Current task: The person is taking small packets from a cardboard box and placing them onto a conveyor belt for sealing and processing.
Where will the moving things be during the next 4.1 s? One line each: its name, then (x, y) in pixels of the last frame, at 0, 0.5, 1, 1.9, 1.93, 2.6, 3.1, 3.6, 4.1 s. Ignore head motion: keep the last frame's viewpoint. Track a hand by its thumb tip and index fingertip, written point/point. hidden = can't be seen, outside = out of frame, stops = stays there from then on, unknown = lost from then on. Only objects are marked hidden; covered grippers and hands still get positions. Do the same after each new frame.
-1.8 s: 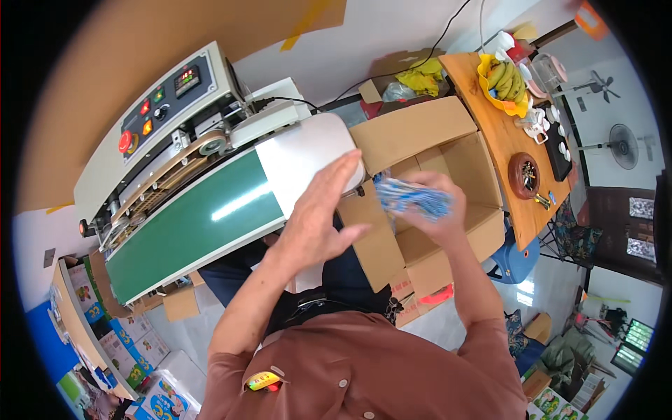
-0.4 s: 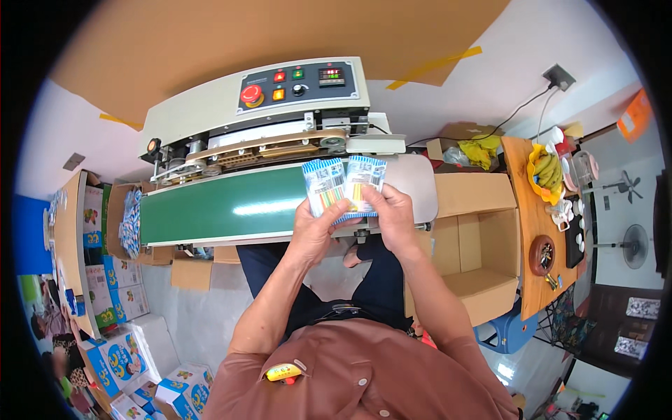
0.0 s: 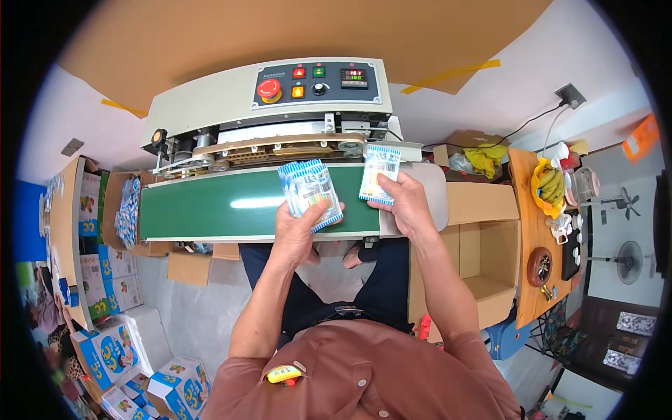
bunch of clear blue-edged candy packets: (311, 193) (307, 189) (322, 187) (326, 185) (329, 185) (310, 182) (322, 185) (357, 192) (359, 176)
clear blue-edged candy packet: (379, 174) (262, 176) (154, 188) (154, 188) (154, 188) hidden hidden hidden hidden
clear blue-edged candy packet: hidden (322, 185) (372, 186) (282, 175) (282, 175) (282, 175) (282, 175) hidden hidden
clear blue-edged candy packet: hidden hidden hidden (364, 190) (370, 189) (295, 182) (241, 179) stops
clear packet of red candy sticks: hidden hidden hidden hidden hidden (343, 187) (370, 174) (292, 176) (292, 176)
left hand: (324, 201)/(326, 188) (317, 196)/(317, 184) (335, 193)/(335, 184) (344, 192)/(345, 187) (343, 192)/(345, 187) (335, 187)/(333, 181) (327, 186)/(336, 191) (361, 206)/(365, 213) (344, 214)/(352, 218)
right hand: (382, 175)/(374, 173) (348, 170)/(341, 172) (376, 186)/(366, 182) (369, 188)/(357, 187) (372, 188)/(361, 185) (357, 174)/(346, 175) (374, 168)/(367, 169) (366, 192)/(356, 192) (361, 169)/(355, 170)

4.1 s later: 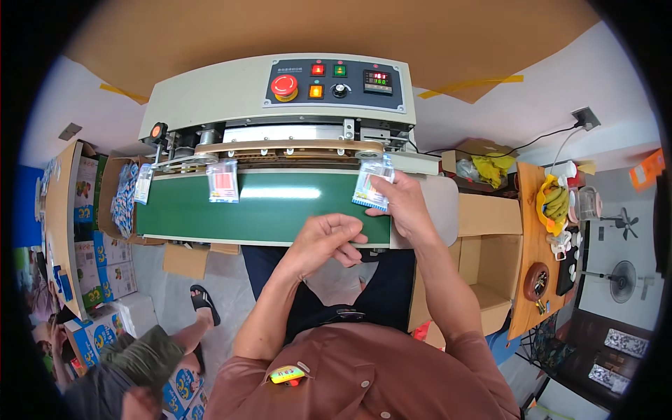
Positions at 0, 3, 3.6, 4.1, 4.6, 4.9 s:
bunch of clear blue-edged candy packets: hidden (423, 272) (465, 274) (364, 254) (335, 238) (326, 227)
clear blue-edged candy packet: hidden hidden hidden hidden (376, 247) (405, 221)
right hand: (376, 177)/(369, 176) (426, 278)/(424, 268) (461, 285)/(460, 272) (387, 278)/(381, 248) (379, 246)/(372, 242) (409, 213)/(400, 205)

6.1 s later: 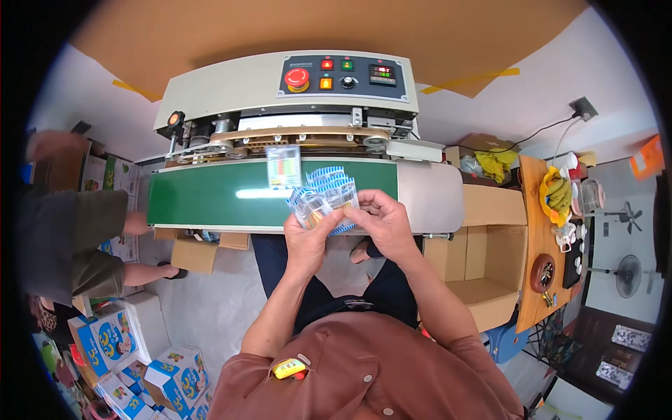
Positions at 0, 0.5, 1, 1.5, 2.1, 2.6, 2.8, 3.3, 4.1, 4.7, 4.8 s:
bunch of clear blue-edged candy packets: (323, 199) (325, 203) (325, 191) (330, 191) (334, 194) (325, 189) (325, 188) (352, 196) (351, 202) (391, 168) (380, 165)
clear blue-edged candy packet: hidden (371, 207) (397, 167) (179, 164) (179, 164) (179, 164) (179, 164) hidden hidden hidden hidden
clear blue-edged candy packet: hidden hidden hidden (348, 200) (362, 199) (392, 170) (370, 167) (285, 164) (285, 164) hidden hidden
clear packet of yellow candy sticks: hidden hidden hidden hidden hidden (344, 180) (347, 179) (420, 174) (224, 158) stops
left hand: (337, 211)/(331, 198) (338, 209)/(331, 196) (331, 200)/(326, 193) (340, 206)/(336, 195) (343, 204)/(338, 193) (334, 196)/(330, 189) (337, 197)/(336, 191) (357, 203)/(360, 201) (355, 213)/(361, 213) (356, 222)/(361, 217) (353, 223)/(359, 218)
right hand: (355, 209)/(351, 199) (374, 204)/(367, 198) (398, 172)/(390, 169) (373, 185)/(366, 182) (369, 202)/(362, 199) (395, 171)/(388, 169) (378, 163)/(370, 163) (404, 181)/(397, 175) (369, 195)/(361, 194) (391, 168)/(384, 169) (380, 166)/(373, 168)

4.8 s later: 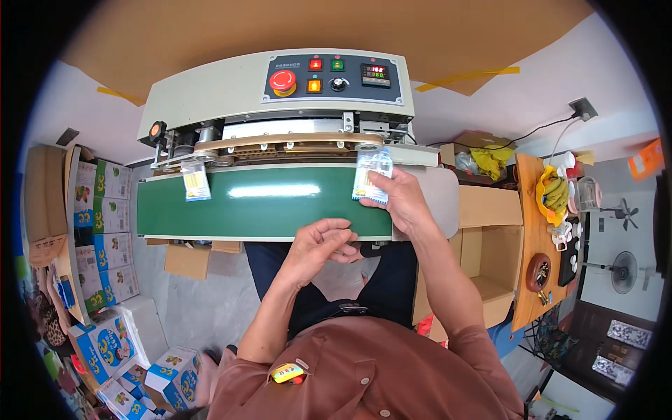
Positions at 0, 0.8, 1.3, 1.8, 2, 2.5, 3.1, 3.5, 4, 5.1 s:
bunch of clear blue-edged candy packets: (373, 175) (353, 192) (353, 192) hidden hidden hidden hidden hidden hidden hidden
small bunch of clear candy packets: hidden hidden hidden hidden hidden hidden hidden (417, 276) (461, 284) (334, 286)
left hand: (345, 231)/(352, 224) (366, 275)/(367, 268) unknown
right hand: (373, 171)/(366, 172) (456, 268)/(460, 253) (429, 247)/(438, 231) (422, 237)/(419, 227) (424, 234)/(421, 226) (447, 241)/(445, 238) (424, 276)/(420, 268) (423, 283)/(421, 278) (463, 291)/(467, 287) (414, 279)/(410, 269)

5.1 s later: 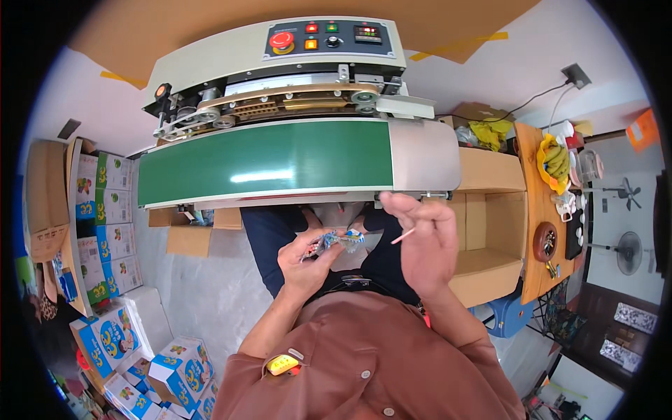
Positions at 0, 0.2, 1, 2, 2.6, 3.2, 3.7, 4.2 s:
small bunch of clear candy packets: (336, 241) (342, 245) (338, 231) (319, 167) (348, 152) (372, 113) (332, 119) (332, 119)
clear blue-edged candy packet: hidden hidden hidden (385, 115) (210, 115) (210, 115) (210, 115) hidden
thin pink candy stick: (403, 235) (378, 248) hidden hidden hidden hidden hidden hidden
left hand: (339, 246)/(332, 233) (344, 247)/(338, 235) (354, 240)/(347, 224) (330, 185)/(336, 184) (358, 188)/(365, 189) (348, 201)/(355, 196) (347, 227)/(351, 220) (345, 243)/(343, 238)
right hand: (418, 219)/(414, 208) (396, 239)/(391, 235) (372, 237)/(368, 202) (384, 127)/(376, 128) (363, 169)/(353, 166) (375, 126)/(367, 129) (453, 185)/(444, 183) (433, 236)/(438, 214)

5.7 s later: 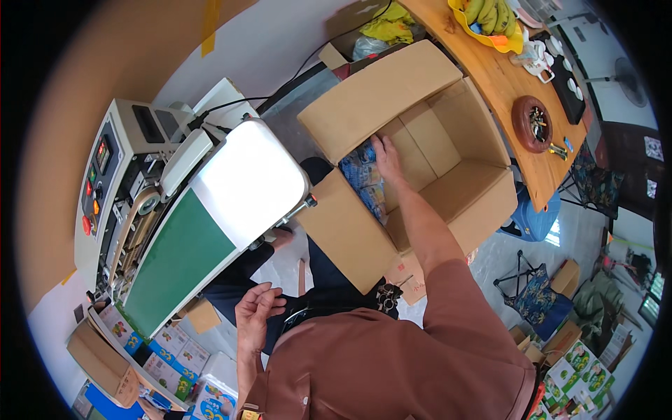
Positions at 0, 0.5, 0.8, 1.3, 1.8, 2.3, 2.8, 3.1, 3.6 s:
bunch of blue printed packets: (371, 153) (374, 148) (375, 146) (392, 142) (296, 284) (204, 283) (192, 285) (196, 286) (199, 282)
right hand: (373, 142)/(382, 135) (370, 148)/(379, 140) (369, 145)/(381, 133) (392, 148)/(400, 132) (316, 295)/(264, 266) (226, 282)/(219, 266) (215, 274)/(216, 265) (213, 270)/(210, 263) (217, 266)/(213, 257)

